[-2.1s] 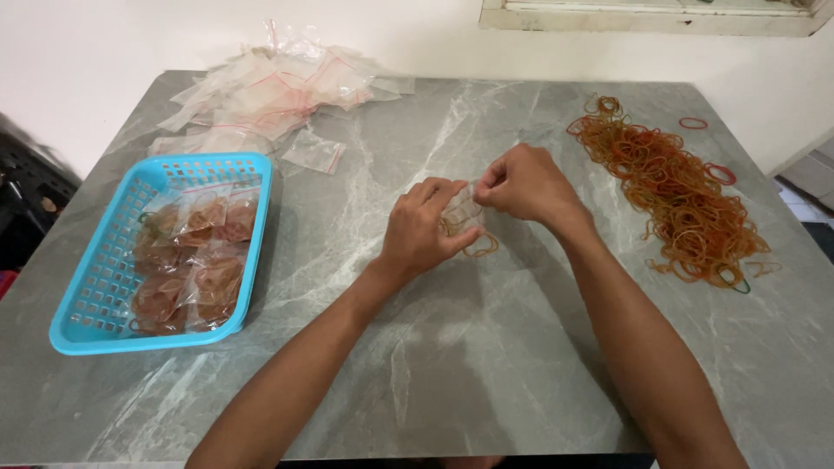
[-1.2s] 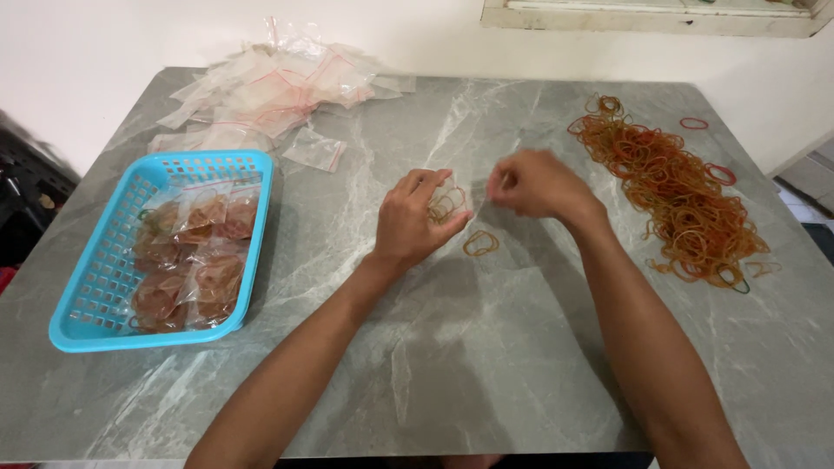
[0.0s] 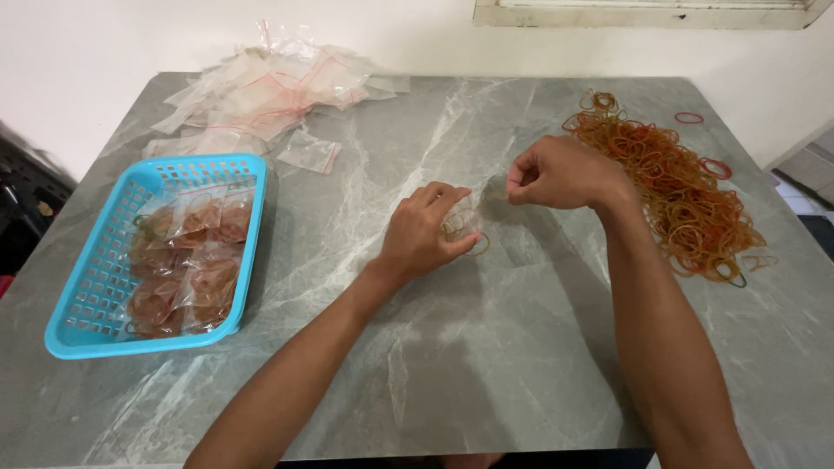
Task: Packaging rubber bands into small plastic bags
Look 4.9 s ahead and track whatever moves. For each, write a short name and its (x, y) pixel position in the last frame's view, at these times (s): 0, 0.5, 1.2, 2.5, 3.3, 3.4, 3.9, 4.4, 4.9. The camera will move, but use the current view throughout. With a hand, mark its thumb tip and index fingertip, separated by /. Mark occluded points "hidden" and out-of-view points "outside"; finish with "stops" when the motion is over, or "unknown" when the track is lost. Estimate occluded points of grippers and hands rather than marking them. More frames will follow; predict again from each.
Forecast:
small clear zip bag with rubber bands: (457, 220) (450, 214) (440, 202) (430, 203) (444, 213) (450, 215) (452, 219) (441, 206) (434, 203)
amber rubber band: (502, 199) (462, 208) hidden hidden hidden hidden hidden hidden hidden
amber rubber band: (476, 244) (476, 244) (476, 244) (476, 244) (495, 192) (499, 190) (457, 205) hidden hidden
left hand: (476, 238)/(470, 193) (472, 228)/(462, 183) (462, 210)/(445, 172) (447, 210)/(439, 179) (462, 227)/(452, 194) (467, 233)/(459, 199) (471, 226)/(459, 194) (461, 206)/(447, 188) (456, 203)/(433, 177)
right hand: (506, 200)/(524, 200) (470, 200)/(480, 200) (460, 149)/(452, 199) (464, 210)/(460, 212) (482, 213)/(495, 213) (487, 208)/(500, 211) (457, 205)/(467, 212) (443, 170)/(465, 239) (449, 194)/(454, 183)

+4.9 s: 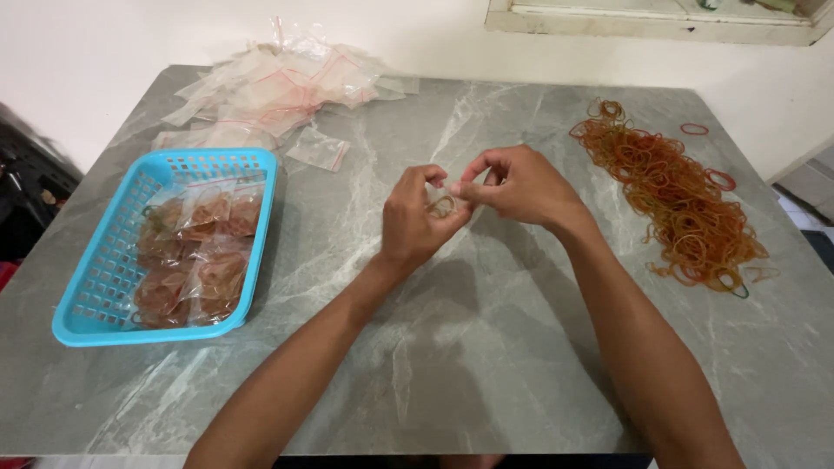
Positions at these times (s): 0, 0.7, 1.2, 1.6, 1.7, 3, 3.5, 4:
small clear zip bag with rubber bands: (442, 203) (465, 208) (462, 210) (455, 212) (456, 210) (239, 203) (211, 203) (211, 203)
small empty clear zip bag: (318, 150) (318, 150) (318, 150) (318, 150) (318, 150) (318, 150) (313, 138) (456, 202)
left hand: (464, 204)/(443, 177) (455, 183)/(452, 180) (456, 185)/(455, 179) (452, 181)/(451, 180) (453, 181)/(453, 177) (231, 191)/(195, 163) (342, 160)/(338, 159) (454, 207)/(454, 211)
right hand: (459, 194)/(463, 184) (478, 187)/(483, 190) (465, 192)/(467, 187) (471, 190)/(473, 186) (469, 187)/(474, 184) (475, 196)/(484, 206) (483, 202)/(481, 201) (456, 196)/(457, 202)

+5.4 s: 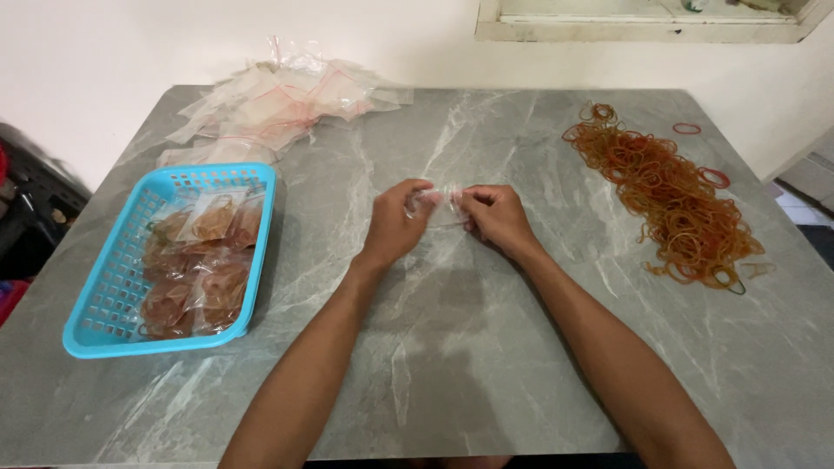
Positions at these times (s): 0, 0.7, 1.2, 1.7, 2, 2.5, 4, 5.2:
small empty clear zip bag: (440, 207) (440, 212) (439, 211) (441, 211) (434, 210) (425, 201) stops
yellow-brown rubber band: hidden hidden hidden hidden hidden (647, 174) (464, 239) (464, 239)
left hand: (443, 199)/(433, 187) (455, 231)/(446, 185) (453, 228)/(443, 186) (456, 225)/(437, 189) (459, 227)/(432, 189) (451, 214)/(422, 182) (444, 207)/(411, 181) (445, 209)/(414, 182)
right hand: (458, 199)/(453, 204) (451, 207)/(444, 204) (452, 204)/(452, 202) (462, 190)/(459, 193) (576, 163)/(579, 161) (650, 175)/(680, 182) (571, 193)/(574, 185) (541, 186)/(545, 187)

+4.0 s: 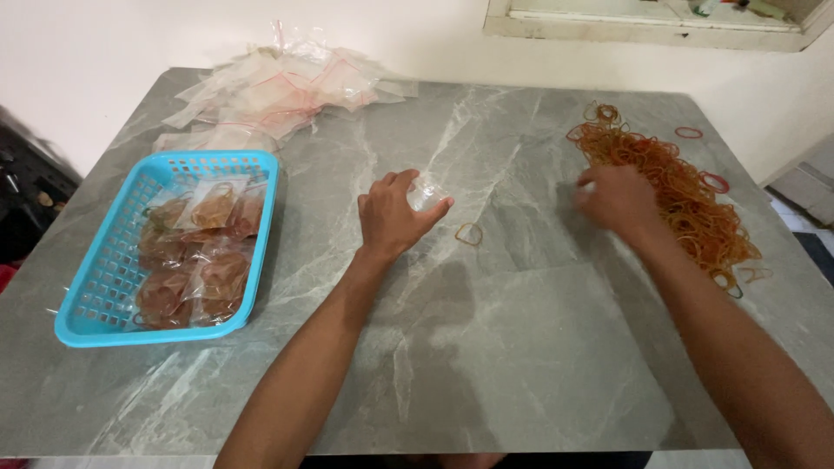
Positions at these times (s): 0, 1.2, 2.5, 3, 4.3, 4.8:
red rubber band: hidden (539, 183) (462, 237) stops
orange rubber band: hidden hidden hidden (653, 183) (465, 238) (464, 237)
right hand: (575, 192)/(579, 185) (546, 185)/(550, 186) (641, 202)/(637, 193) (659, 179)/(657, 179) (475, 253)/(472, 245) (622, 194)/(628, 206)

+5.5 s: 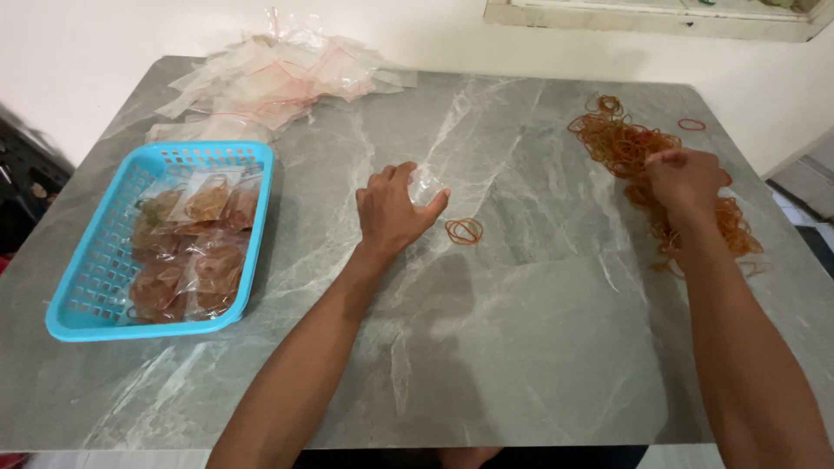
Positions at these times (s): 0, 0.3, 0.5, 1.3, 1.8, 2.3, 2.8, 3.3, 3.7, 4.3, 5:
orange rubber band: (646, 163) (553, 175) (479, 203) (466, 232) hidden hidden hidden hidden hidden hidden hidden
amber rubber band: hidden hidden hidden hidden hidden (646, 224) (522, 222) (467, 232) (473, 235) hidden hidden
right hand: (654, 160)/(645, 163) (559, 179)/(559, 172) (497, 207)/(491, 199) (474, 247)/(464, 241) (651, 232)/(631, 210) (653, 224)/(652, 227) (530, 220)/(528, 216) (476, 238)/(470, 236) (499, 238)/(489, 232) (638, 201)/(644, 198) (627, 205)/(642, 216)

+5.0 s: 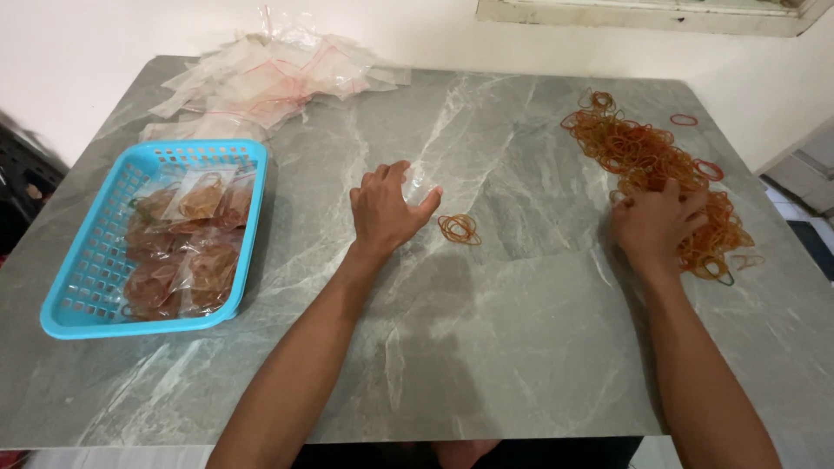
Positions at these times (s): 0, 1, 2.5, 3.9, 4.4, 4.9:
amber rubber band: (618, 198) (520, 206) hidden hidden hidden hidden
right hand: (619, 200)/(633, 210) (523, 205)/(532, 205) (595, 212)/(605, 206) (553, 188)/(558, 184) (644, 178)/(656, 176) (679, 160)/(698, 165)

